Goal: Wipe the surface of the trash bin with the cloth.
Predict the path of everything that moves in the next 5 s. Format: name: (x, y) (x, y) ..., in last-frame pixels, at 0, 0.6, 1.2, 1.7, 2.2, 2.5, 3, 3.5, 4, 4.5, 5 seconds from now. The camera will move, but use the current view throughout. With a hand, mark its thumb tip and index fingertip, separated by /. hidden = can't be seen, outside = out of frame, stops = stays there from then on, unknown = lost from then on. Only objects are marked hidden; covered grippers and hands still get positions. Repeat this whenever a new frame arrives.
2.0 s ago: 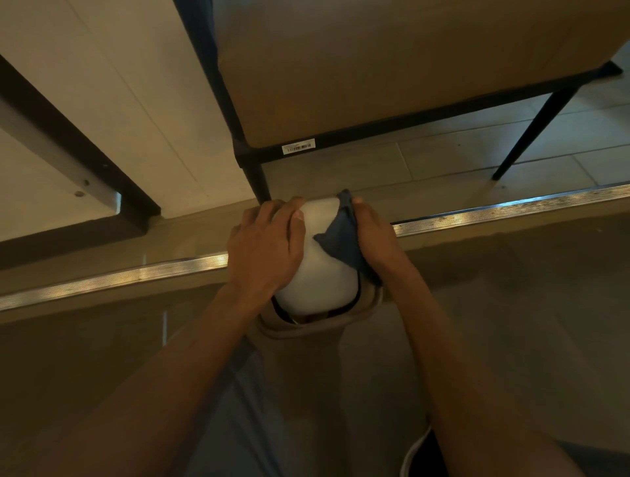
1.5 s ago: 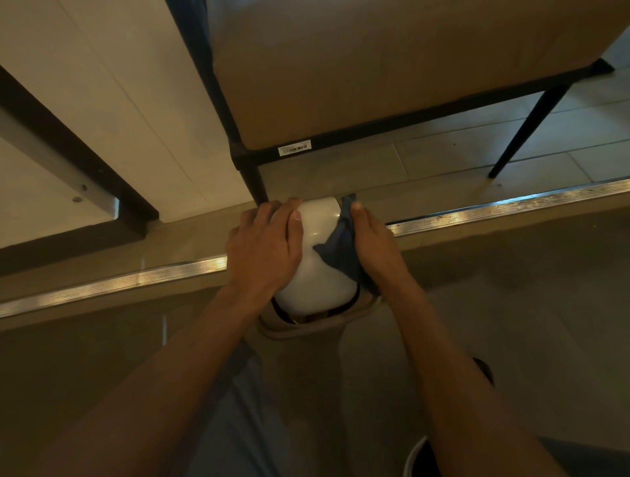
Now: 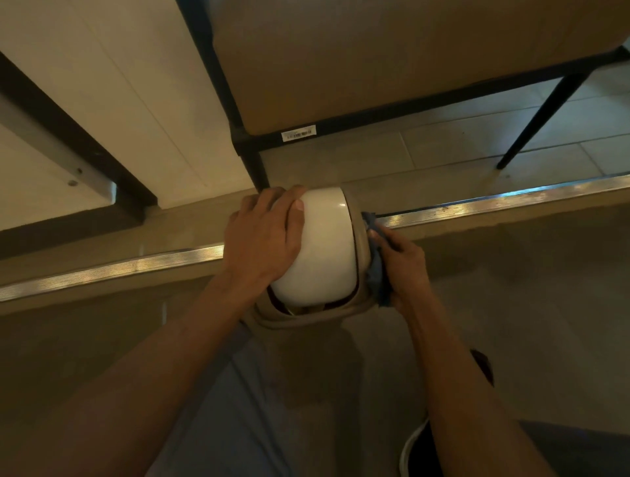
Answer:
blue cloth: (377, 260) (365, 293) (359, 290) (339, 295) (345, 294) (361, 281) (369, 231) (352, 216) (358, 195) (338, 211) (288, 210)
small beige trash bin with white lid: (313, 256) (314, 253) (314, 249) (317, 244) (318, 247) (318, 244) (317, 244) (315, 253) (311, 256) (309, 259) (306, 256)
left hand: (297, 204)/(296, 189) (295, 202)/(293, 189) (293, 201)/(290, 186) (287, 200)/(284, 183) (291, 202)/(287, 185) (290, 199)/(285, 183) (291, 200)/(287, 184) (295, 205)/(295, 190) (255, 189)/(264, 176) (342, 179)/(342, 179) (288, 178)/(289, 194)
right hand: (369, 236)/(367, 228) (379, 259)/(365, 258) (384, 272)/(381, 262) (359, 296)/(384, 289) (362, 295)/(390, 285) (379, 267)/(381, 252) (362, 195)/(345, 211) (353, 180)/(339, 193) (294, 177)/(291, 174) (367, 177)/(365, 166) (354, 194)/(346, 192)

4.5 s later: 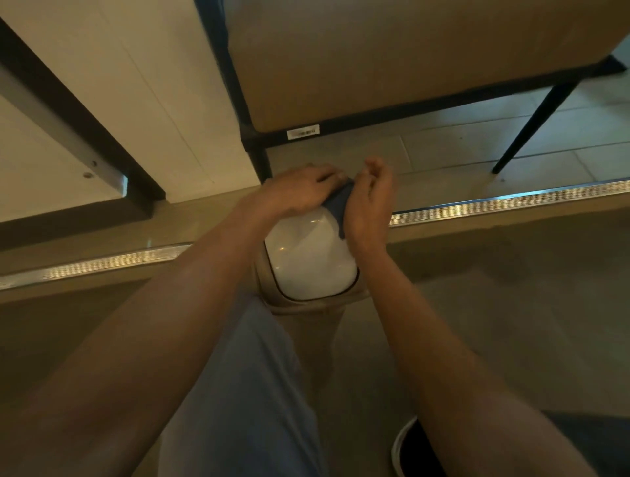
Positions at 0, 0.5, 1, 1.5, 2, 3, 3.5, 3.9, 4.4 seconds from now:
blue cloth: (340, 204) (293, 202) (271, 211) (272, 209) (283, 208) (272, 219) (265, 229) (264, 224) (271, 272)
small beige trash bin with white lid: (311, 248) (309, 245) (306, 245) (306, 246) (307, 248) (307, 246) (302, 247) (302, 248) (299, 254)
left hand: (345, 173)/(345, 174) (294, 172)/(295, 186) (295, 179)/(295, 197) (287, 178)/(287, 194) (305, 171)/(299, 191) (266, 179)/(273, 195) (242, 190)/(253, 201) (237, 189)/(255, 199) (253, 252)/(236, 233)
right hand: (368, 171)/(366, 161) (355, 187)/(348, 186) (349, 188)/(345, 178) (347, 190)/(339, 177) (347, 190)/(341, 180) (349, 191)/(342, 180) (340, 196)/(338, 183) (323, 192)/(315, 184) (306, 191)/(307, 192)

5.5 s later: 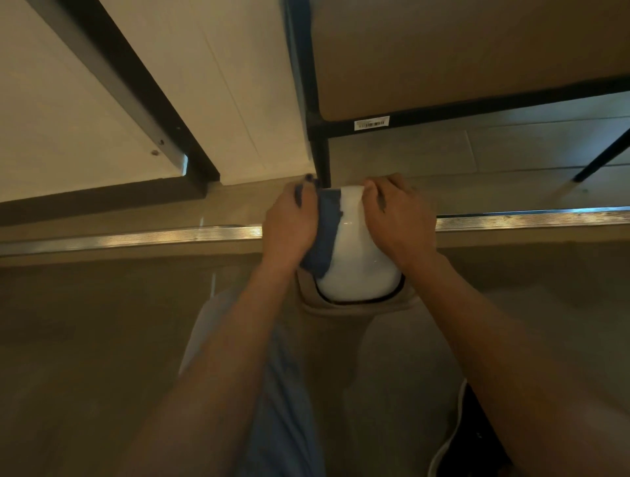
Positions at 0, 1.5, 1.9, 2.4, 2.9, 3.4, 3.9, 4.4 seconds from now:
blue cloth: (323, 229) (339, 220) (335, 218) (351, 230) (318, 220) (323, 249) (318, 238) (314, 246)
left hand: (309, 187)/(311, 193) (328, 178)/(324, 191) (328, 177)/(324, 193) (359, 188)/(356, 187) (326, 177)/(331, 188) (308, 221)/(300, 198) (324, 231)/(308, 202) (309, 228)/(277, 206)

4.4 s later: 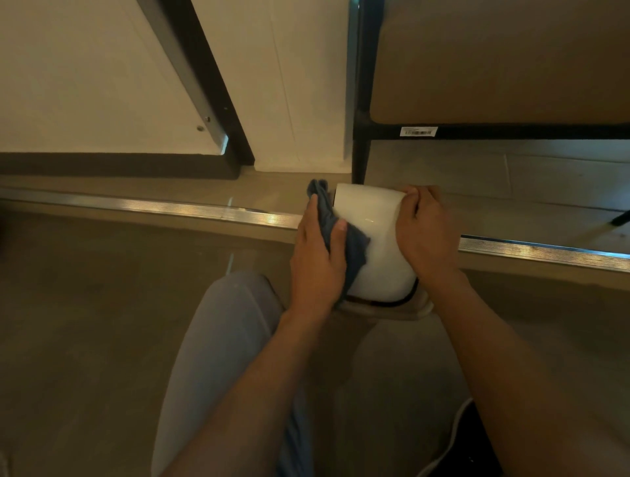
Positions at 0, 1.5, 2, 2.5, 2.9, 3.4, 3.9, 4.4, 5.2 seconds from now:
blue cloth: (342, 241) (367, 203) (372, 213) (373, 199) (326, 157) (407, 187) (388, 184) (393, 209) (369, 192)
left hand: (340, 223)/(311, 197) (391, 180)/(370, 197) (388, 182)/(398, 159) (381, 176)/(381, 181) (313, 113)/(321, 115) (411, 170)/(400, 192) (374, 183)/(369, 188) (374, 166)/(393, 151) (357, 210)/(330, 179)
right hand: (411, 192)/(403, 195) (412, 195)/(402, 196) (419, 193)/(409, 189) (416, 195)/(407, 196) (415, 191)/(410, 183) (420, 193)/(422, 187) (423, 196)/(436, 181) (424, 191)/(433, 172) (395, 174)/(392, 190)

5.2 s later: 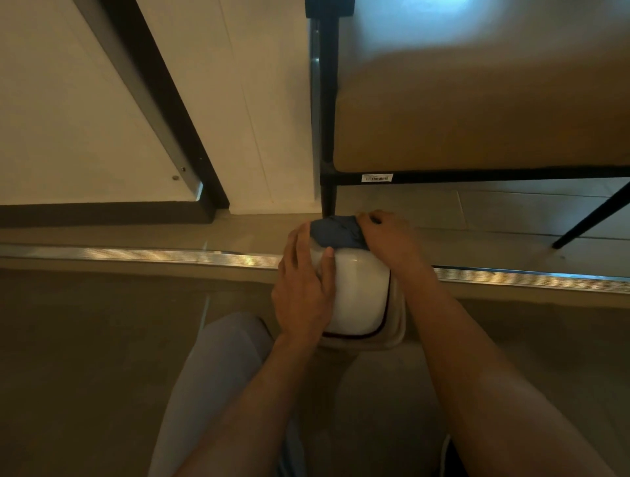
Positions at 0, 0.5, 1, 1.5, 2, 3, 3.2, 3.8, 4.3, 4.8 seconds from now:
blue cloth: (340, 232) (345, 231) (364, 246) (353, 236) (360, 240) (361, 243) (372, 268) (370, 266) (362, 241) (379, 269)
left hand: (329, 251)/(302, 223) (323, 250)/(310, 224) (320, 251)/(312, 229) (319, 250)/(315, 228) (318, 252)/(314, 229) (327, 236)/(324, 224) stops
right hand: (361, 215)/(360, 229) (379, 222)/(378, 235) (392, 247)/(402, 231) (380, 222)/(377, 238) (390, 230)/(384, 240) (379, 221)/(372, 223) (394, 271)/(410, 258) (393, 265)/(410, 251) (386, 224)/(380, 223) (410, 262)/(394, 265)

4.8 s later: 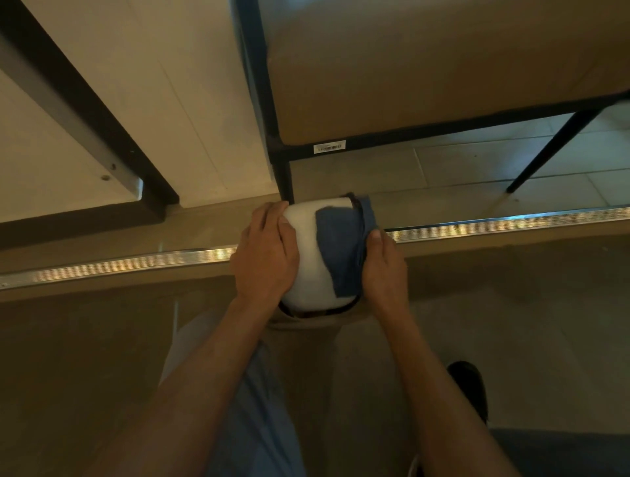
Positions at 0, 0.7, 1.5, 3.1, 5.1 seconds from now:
blue cloth: (345, 243) (385, 249) (388, 269) (371, 314) (271, 312)
left hand: (284, 220)/(281, 205) (284, 218)/(281, 203) (287, 221)/(285, 205) (282, 219)/(282, 203) (238, 295)/(272, 286)
right hand: (375, 231)/(360, 236) (381, 241)/(376, 258) (387, 265)/(378, 272) (365, 321)/(369, 307) (278, 322)/(269, 270)

